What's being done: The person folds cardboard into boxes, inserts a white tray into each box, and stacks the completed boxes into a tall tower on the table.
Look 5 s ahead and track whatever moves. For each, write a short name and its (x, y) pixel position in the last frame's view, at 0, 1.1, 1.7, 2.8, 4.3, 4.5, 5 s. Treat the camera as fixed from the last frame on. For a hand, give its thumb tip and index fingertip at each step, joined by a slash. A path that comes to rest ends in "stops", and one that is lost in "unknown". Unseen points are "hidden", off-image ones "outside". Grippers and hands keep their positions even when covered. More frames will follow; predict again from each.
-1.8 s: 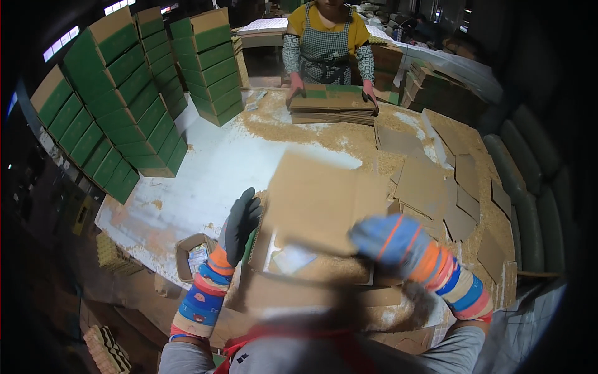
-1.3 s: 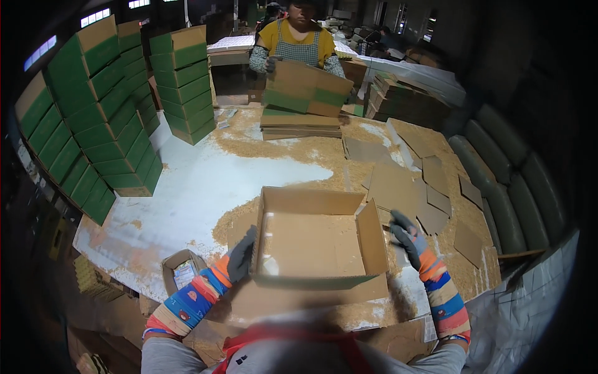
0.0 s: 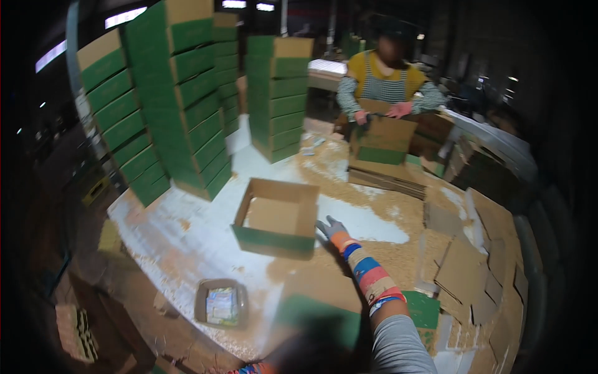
green and brown cardboard box: (336, 313) (383, 320) (370, 317) (351, 306) (362, 316) (354, 327) (357, 329)
white tray filled with husks: hidden hidden hidden hidden (430, 255) (401, 292) (377, 302)
left hand: (311, 363)/(317, 348) (328, 279)/(347, 276) (331, 277)/(332, 251) (272, 286)/(280, 265) (333, 260)/(337, 232) (332, 247)/(331, 232) (329, 248)/(332, 239)
right hand: (313, 226)/(322, 218) (406, 331)/(443, 298) (408, 355)/(407, 320) (372, 359)/(388, 338) (478, 290)/(461, 278) (452, 306)/(438, 295) (430, 303)/(418, 302)

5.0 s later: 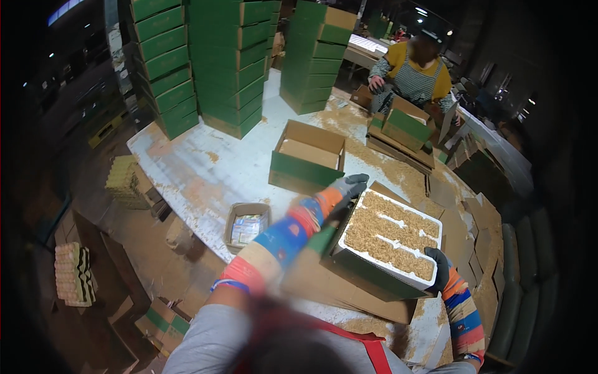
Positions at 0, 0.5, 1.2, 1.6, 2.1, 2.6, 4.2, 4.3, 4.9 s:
green and brown cardboard box: (369, 266) (382, 247) (374, 250) (366, 252) (381, 248) (402, 217) (317, 141) stops
green and brown cardboard box: (322, 285) (322, 285) (322, 285) (322, 285) (322, 285) (322, 285) (355, 266) (353, 266) (370, 241)
white tray filled with husks: (392, 238) (379, 247) (375, 251) (375, 251) hidden hidden hidden hidden hidden
brown cardboard sheet: hidden (463, 241) (448, 239) (442, 186) (381, 252) (419, 225) (308, 136) stops
left hand: (360, 186)/(361, 181) (245, 223)/(243, 217) (361, 227)/(378, 197) (340, 218)/(342, 205) (345, 223)/(348, 219) (377, 203)/(372, 177) (312, 299)/(332, 290) (311, 300)/(331, 287) (342, 211)/(353, 214)
right hand: (432, 251)/(421, 251) (383, 274)/(396, 246) (428, 227)/(445, 235) (440, 225)/(438, 213) (438, 265)/(430, 259) (432, 237)/(421, 229) (344, 312)/(345, 295) (344, 314)/(344, 296) (403, 253)/(418, 228)

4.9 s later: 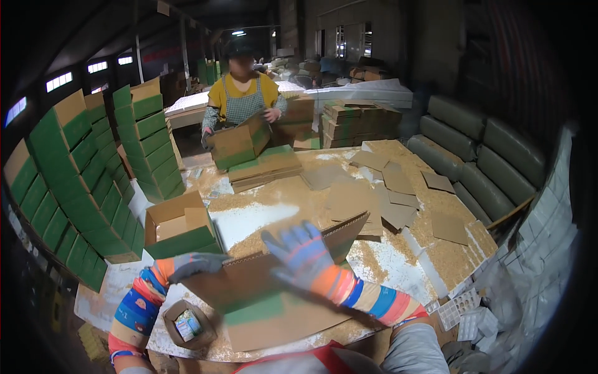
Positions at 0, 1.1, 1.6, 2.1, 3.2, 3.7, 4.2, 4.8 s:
green and brown cardboard box: (276, 269) (261, 285) (265, 264) (258, 273) (278, 274) (270, 305) (278, 305) (260, 276)
white tray filled with husks: hidden (449, 258) (449, 258) (452, 253) (329, 202) (269, 264) (277, 266) (259, 278)
left hand: (207, 275)/(220, 270) (221, 278)/(193, 249) (217, 303)/(216, 286) (200, 265)/(202, 241) (229, 265)/(219, 241) (224, 253)/(222, 247) (225, 250)/(221, 241) (188, 279)/(188, 275)
right hand: (277, 269)/(270, 244) (273, 254)/(268, 235) (301, 293)/(307, 263) (417, 271)/(432, 264) (378, 207)/(366, 205) (316, 239)/(312, 234) (326, 242)/(322, 228) (309, 257)/(303, 223)

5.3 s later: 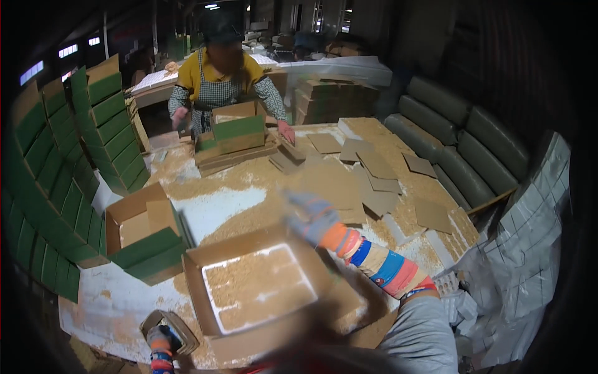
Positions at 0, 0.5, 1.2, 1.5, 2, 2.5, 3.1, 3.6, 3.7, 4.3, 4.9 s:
green and brown cardboard box: (257, 290) (257, 290) (257, 290) (257, 290) (266, 281) (244, 203) (134, 206) stops
green and brown cardboard box: (341, 304) (341, 304) (341, 304) (341, 304) (341, 304) (341, 304) (341, 304) (270, 294) (276, 294) (234, 270) (235, 270)
brown cardboard sheet: (332, 187) (333, 194) (269, 198) (263, 277) (277, 283) (276, 198) (129, 204) stops
left hand: (169, 331)/(165, 327) (159, 322)/(153, 322) (248, 260)/(248, 244) (155, 263)/(150, 250) (226, 296)/(225, 291) (153, 235)/(169, 219) (134, 263)/(120, 255) (261, 349)/(262, 336) (259, 353)/(261, 329) (175, 258)/(167, 224) (213, 280)/(174, 243)
right hand: (296, 229)/(297, 205) (310, 212)/(325, 202) (318, 234)/(305, 215) (307, 299)/(304, 297) (321, 264)/(306, 258) (299, 205)/(281, 207) (207, 206)/(207, 195) (299, 334)/(284, 328) (299, 336)/(296, 332) (313, 318)/(303, 307) (276, 238)/(277, 208)

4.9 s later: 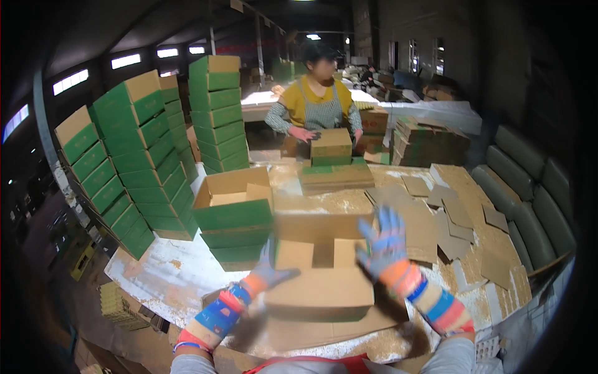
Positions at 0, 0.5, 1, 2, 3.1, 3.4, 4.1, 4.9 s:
green and brown cardboard box: (320, 266) (326, 278) (338, 271) (343, 274) (336, 319) (339, 289) (338, 277) (340, 284)
white tray filled with husks: hidden hidden hidden (424, 297) (346, 283) (348, 281) (339, 286) (339, 286)
brown cardboard sheet: hidden hidden hidden hidden hidden hidden (417, 218) (367, 208)
left hand: (296, 272)/(270, 237) (288, 268)/(278, 270) (275, 257)/(277, 236) (284, 263)/(291, 240) (301, 252)/(303, 247) (308, 247)/(309, 243) (226, 303)/(224, 297) (290, 270)/(285, 253)
right hand: (362, 245)/(369, 221) (368, 278)/(372, 259) (394, 296)/(399, 281) (440, 296)/(445, 284) (374, 258)/(359, 245) (365, 261)/(360, 249) (351, 271)/(349, 262) (389, 231)/(384, 221)

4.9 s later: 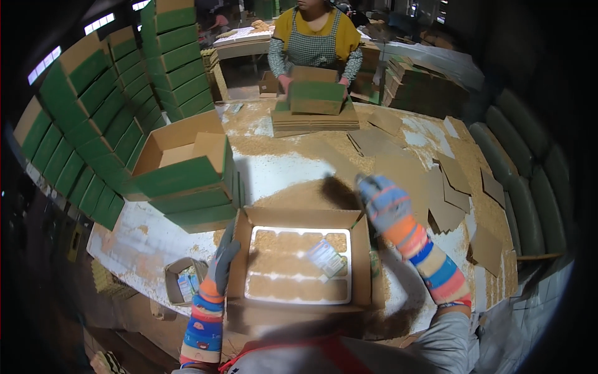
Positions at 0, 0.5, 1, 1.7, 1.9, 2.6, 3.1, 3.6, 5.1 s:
green and brown cardboard box: (301, 264) (309, 255) (309, 236) (160, 140) (167, 136) (167, 136) (167, 136) (167, 136) hidden
green and brown cardboard box: (304, 323) (304, 323) (304, 323) (304, 323) (304, 323) (297, 277) (276, 261) (289, 243) (234, 213)
brown cardboard sheet: (338, 164) (299, 265) (323, 245) (157, 135) (157, 135) (157, 135) (157, 135) hidden hidden
left hand: (237, 245)/(235, 221) (246, 253)/(250, 240) (276, 245)/(272, 217) (150, 199)/(152, 195) (202, 242)/(190, 219) (223, 276)/(248, 271) (214, 219)/(217, 191) (250, 248)/(228, 200) (188, 211)/(182, 197)
right hand: (367, 197)/(361, 182) (380, 253)/(376, 232) (365, 242)/(358, 233) (223, 137)/(227, 132) (267, 177)/(272, 162) (326, 274)/(331, 241) (324, 329)/(319, 288) (315, 204)/(329, 179) (496, 276)/(505, 277)

